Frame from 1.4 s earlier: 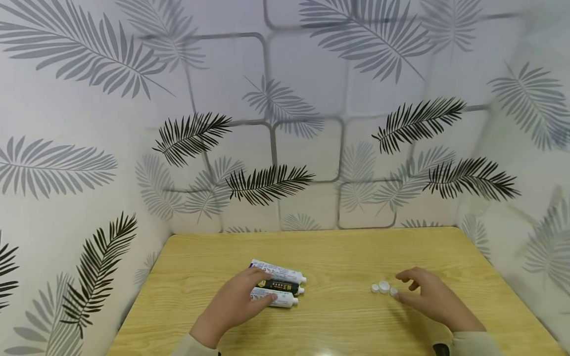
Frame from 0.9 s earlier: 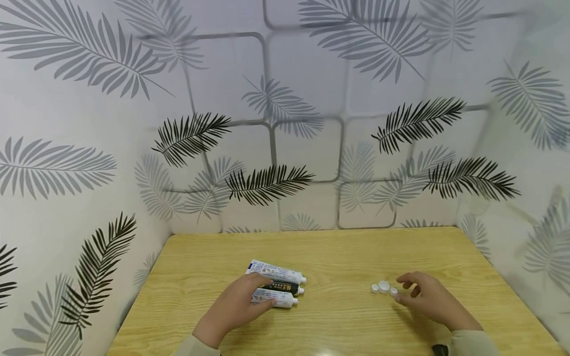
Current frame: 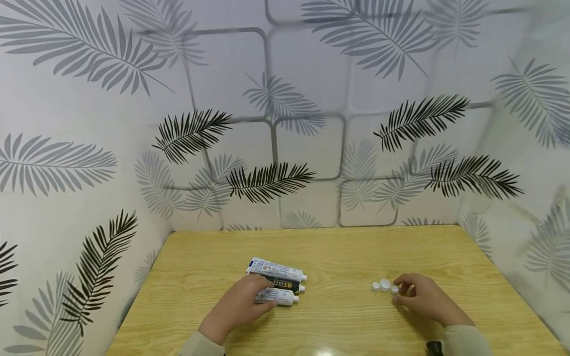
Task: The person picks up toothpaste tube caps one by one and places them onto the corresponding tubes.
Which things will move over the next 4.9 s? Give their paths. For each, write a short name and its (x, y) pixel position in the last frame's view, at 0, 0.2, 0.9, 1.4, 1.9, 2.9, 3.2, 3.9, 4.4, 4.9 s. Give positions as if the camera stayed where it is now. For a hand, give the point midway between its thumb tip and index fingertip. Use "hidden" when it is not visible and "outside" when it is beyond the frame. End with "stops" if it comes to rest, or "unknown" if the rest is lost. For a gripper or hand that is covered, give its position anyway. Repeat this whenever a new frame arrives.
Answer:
small white cap: (395, 289) (394, 289) (395, 290) (395, 291) (394, 292) (385, 287) (378, 287) (359, 291) (349, 292) (345, 290)
left hand: (277, 286) (277, 285) (279, 285) (279, 287) (278, 288) (277, 293) (277, 294) (281, 292) (285, 292) (293, 287)
right hand: (384, 285) (384, 285) (384, 287) (385, 287) (385, 288) (374, 281) (368, 279) (351, 281) (341, 282) (337, 281)

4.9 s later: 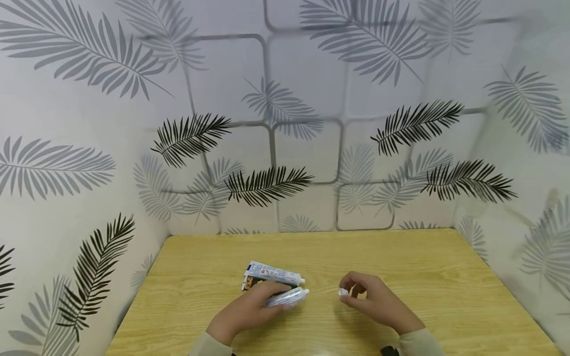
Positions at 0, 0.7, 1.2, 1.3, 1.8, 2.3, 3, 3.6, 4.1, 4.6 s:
white toothpaste tube: (280, 301) (292, 301) (297, 302) (298, 302) (296, 302) (297, 304) (296, 305) (294, 304) (296, 307) (296, 309)
small white cap: (343, 293) (339, 290) (338, 296) (338, 297) (337, 295) (336, 296) (333, 298) (331, 297) (333, 299) (332, 302)
left hand: (292, 290) (308, 289) (314, 290) (313, 290) (311, 292) stops

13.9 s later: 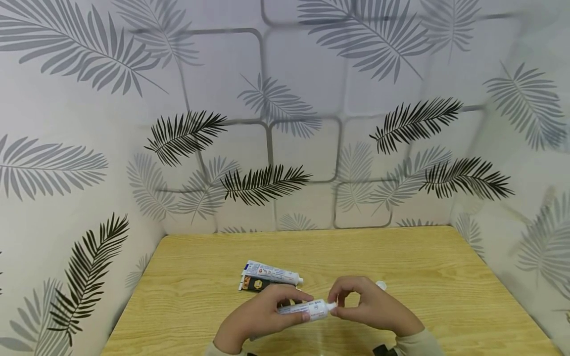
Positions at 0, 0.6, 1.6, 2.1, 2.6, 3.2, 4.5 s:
white toothpaste tube: (294, 311) (294, 311) (295, 313) (295, 316) (296, 319) (292, 324) (292, 327)
small white cap: (332, 306) (332, 306) (333, 309) (332, 311) (332, 315) (327, 323) (331, 325)
left hand: (312, 298) (312, 299) (313, 301) (313, 304) (313, 306) (310, 311) (307, 304)
right hand: (328, 297) (328, 297) (328, 299) (330, 300) (334, 289) (354, 274) (369, 270)

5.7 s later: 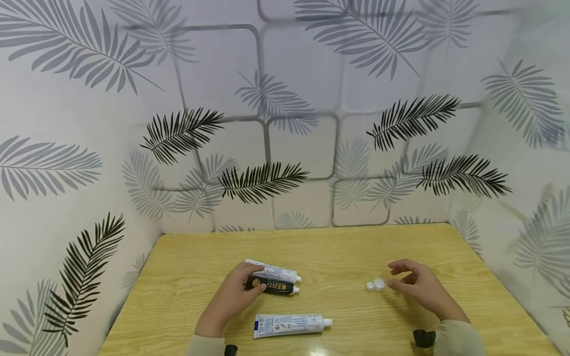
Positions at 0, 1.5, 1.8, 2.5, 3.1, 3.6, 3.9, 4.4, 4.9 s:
black toothpaste tube: (270, 286) (271, 286) (272, 293) (273, 298) (274, 298) (275, 293) (277, 289) (283, 285) (288, 288)
large white cap: (379, 284) (378, 284) (378, 284) (379, 283) (377, 280) (375, 277) (372, 277) (367, 276) (358, 276)
left hand: (269, 269) (271, 276) (273, 283) (270, 293) (273, 292) (277, 287) (280, 281) (286, 279) (291, 281)
right hand: (380, 265) (371, 276) (369, 278) (370, 276) (368, 272) (366, 269) (362, 268) (361, 269) (349, 268)

